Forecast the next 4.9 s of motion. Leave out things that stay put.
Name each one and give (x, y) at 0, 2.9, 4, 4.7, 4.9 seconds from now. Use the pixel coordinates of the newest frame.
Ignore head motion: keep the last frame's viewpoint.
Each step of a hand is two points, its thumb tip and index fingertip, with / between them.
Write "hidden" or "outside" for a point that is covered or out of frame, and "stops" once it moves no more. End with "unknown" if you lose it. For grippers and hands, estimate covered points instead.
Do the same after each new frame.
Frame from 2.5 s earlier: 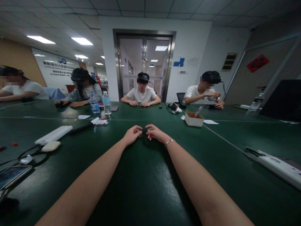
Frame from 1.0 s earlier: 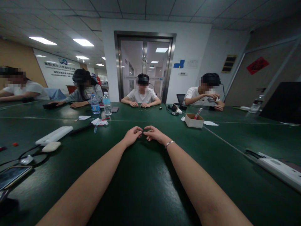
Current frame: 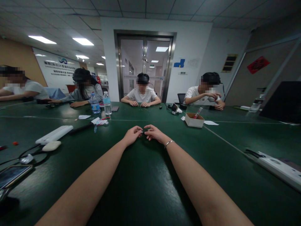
left hand: (142, 131)/(143, 131) (157, 141)/(166, 137) (144, 133)/(144, 131) (144, 132)/(144, 132) (144, 131)/(143, 133)

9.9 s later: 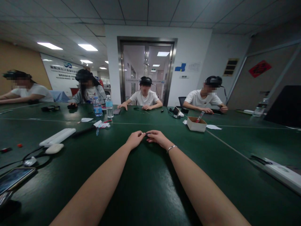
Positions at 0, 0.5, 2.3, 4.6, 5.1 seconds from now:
left hand: (145, 134)/(144, 137) (145, 133)/(144, 138) (144, 132)/(144, 135) (145, 133)/(145, 136) (145, 130)/(143, 130)
right hand: (148, 136)/(146, 133) (148, 136)/(146, 133) (161, 124)/(159, 122) (203, 109)/(193, 117) (146, 130)/(147, 132)

